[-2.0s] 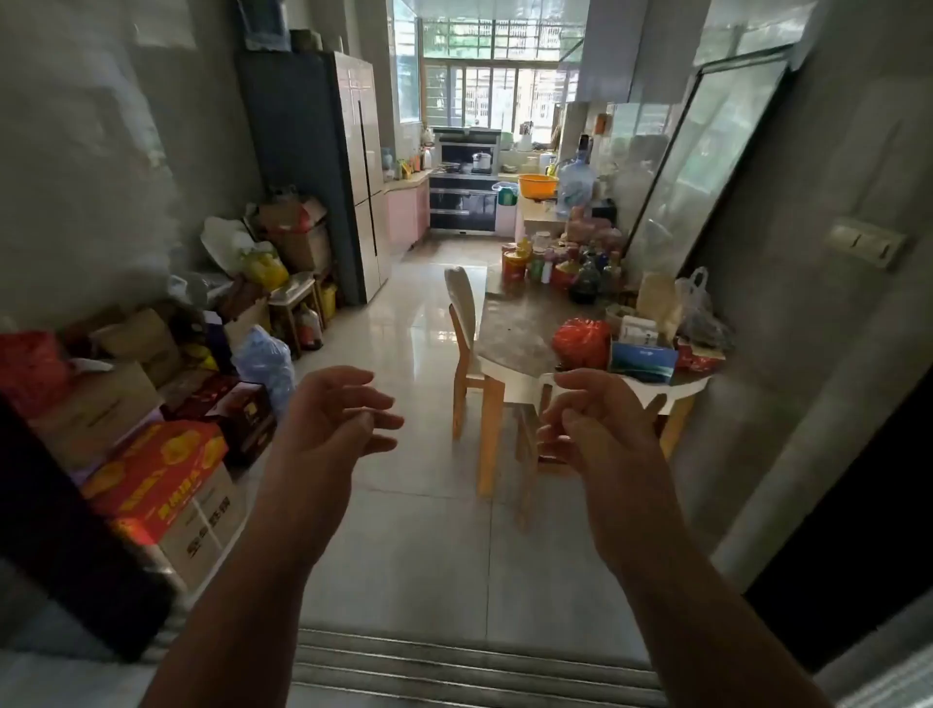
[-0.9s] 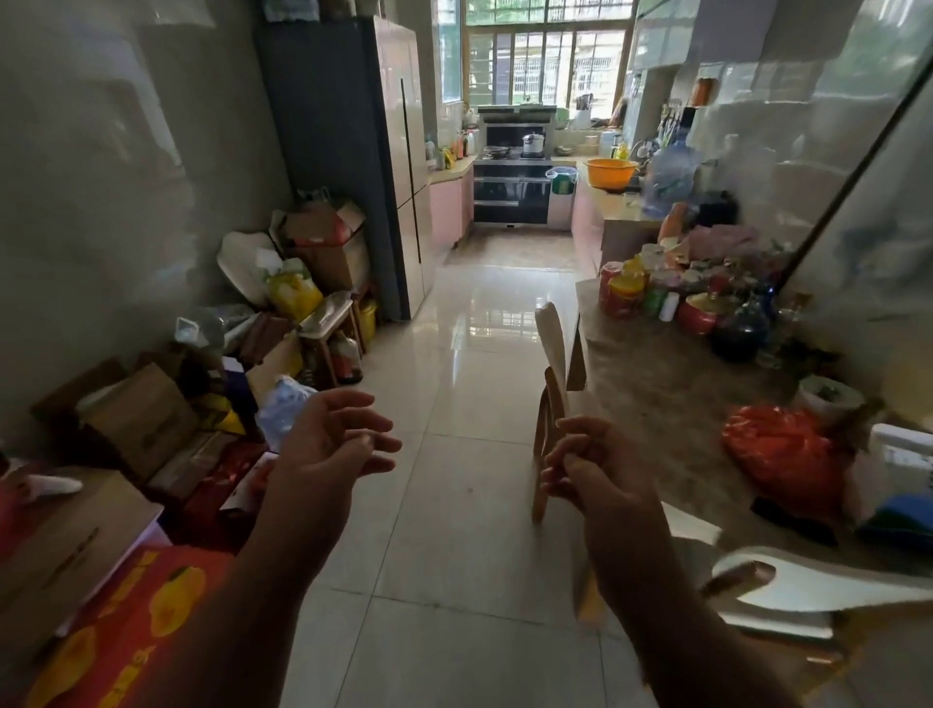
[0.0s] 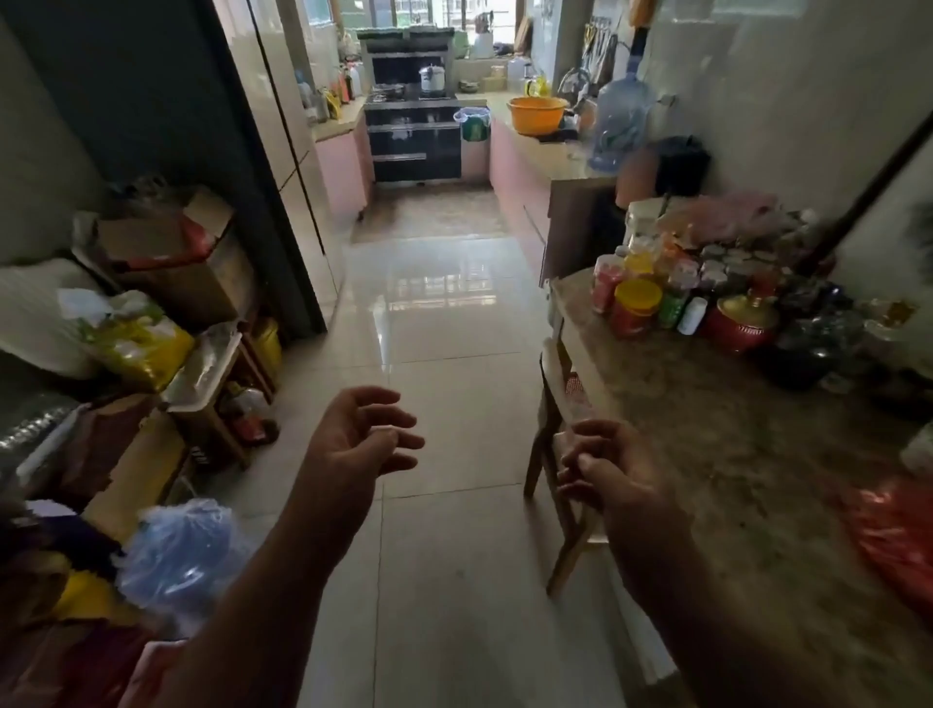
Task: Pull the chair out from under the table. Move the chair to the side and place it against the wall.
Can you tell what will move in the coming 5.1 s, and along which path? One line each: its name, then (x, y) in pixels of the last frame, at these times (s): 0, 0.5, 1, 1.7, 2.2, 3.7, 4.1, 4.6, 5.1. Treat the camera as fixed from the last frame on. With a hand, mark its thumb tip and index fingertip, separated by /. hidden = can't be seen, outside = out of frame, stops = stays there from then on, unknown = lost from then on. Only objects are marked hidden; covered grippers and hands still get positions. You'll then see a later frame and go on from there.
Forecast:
cream wooden chair: (555, 435) (555, 435) (555, 435) (581, 465) (580, 476) (385, 491) (327, 506) (303, 530) (304, 529)
left hand: (392, 432)/(398, 400) (485, 302)/(490, 290) (521, 303)/(530, 298) (567, 353)/(559, 365) (559, 370)/(557, 372) (331, 372)/(332, 380) (262, 386)/(237, 396) (201, 417)/(174, 412) (197, 410)/(151, 402)
right hand: (581, 457)/(568, 434) (577, 328)/(573, 320) (566, 352)/(569, 341) (584, 417)/(579, 427) (582, 429)/(585, 434) (302, 441)/(308, 446) (220, 454)/(212, 453) (170, 502)/(157, 516) (152, 484)/(143, 510)

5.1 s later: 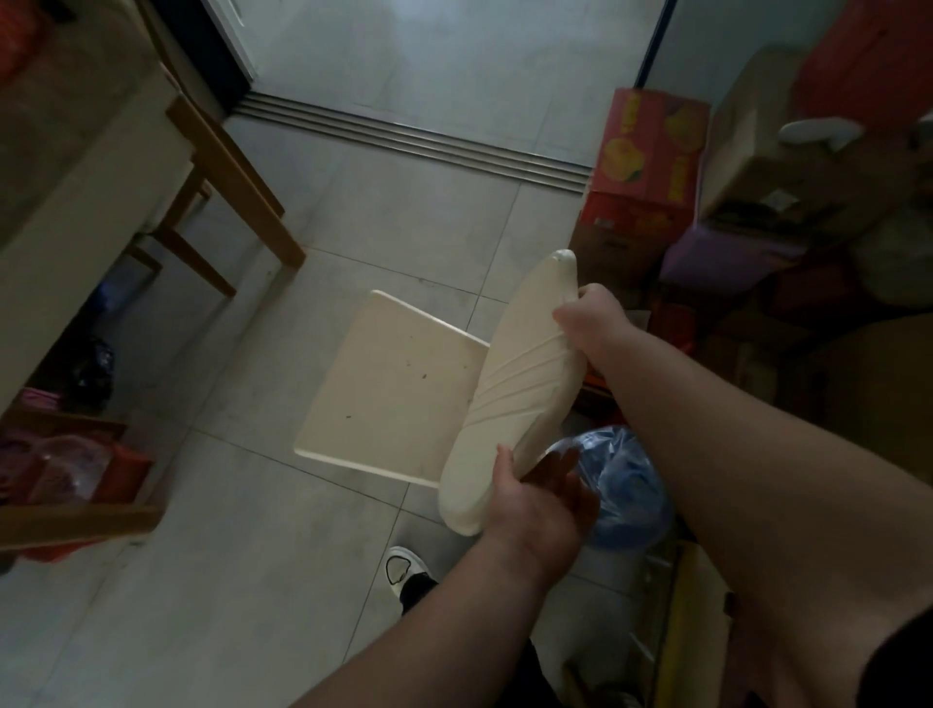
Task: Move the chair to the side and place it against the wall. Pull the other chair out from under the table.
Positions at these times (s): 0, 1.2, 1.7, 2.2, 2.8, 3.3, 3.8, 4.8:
cream wooden chair: (459, 406) outside stops
left hand: (509, 439)/(578, 453) outside outside outside outside outside outside outside
right hand: (558, 313)/(571, 304) outside outside outside outside outside outside outside

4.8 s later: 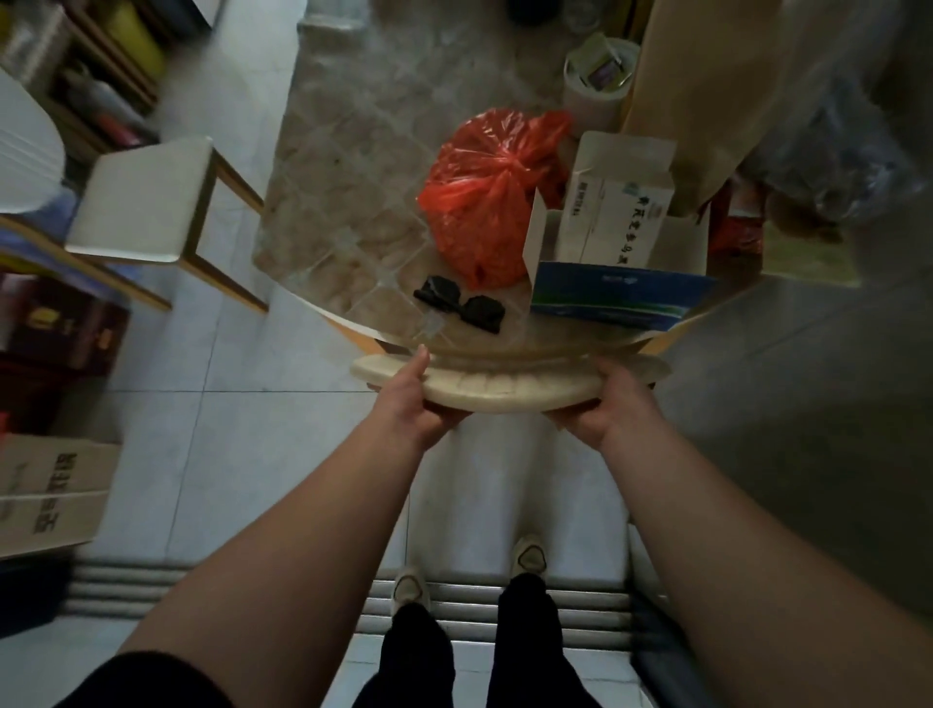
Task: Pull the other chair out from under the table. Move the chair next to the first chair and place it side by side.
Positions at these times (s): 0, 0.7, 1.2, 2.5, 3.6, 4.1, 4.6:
cream wooden chair: (507, 384) (489, 435) (339, 545) outside outside outside outside
left hand: (438, 347)/(446, 363) (418, 433)/(411, 432) (254, 534)/(257, 534) outside outside outside outside
right hand: (579, 351)/(577, 363) (569, 439)/(564, 430) (404, 586)/(403, 583) outside outside outside outside

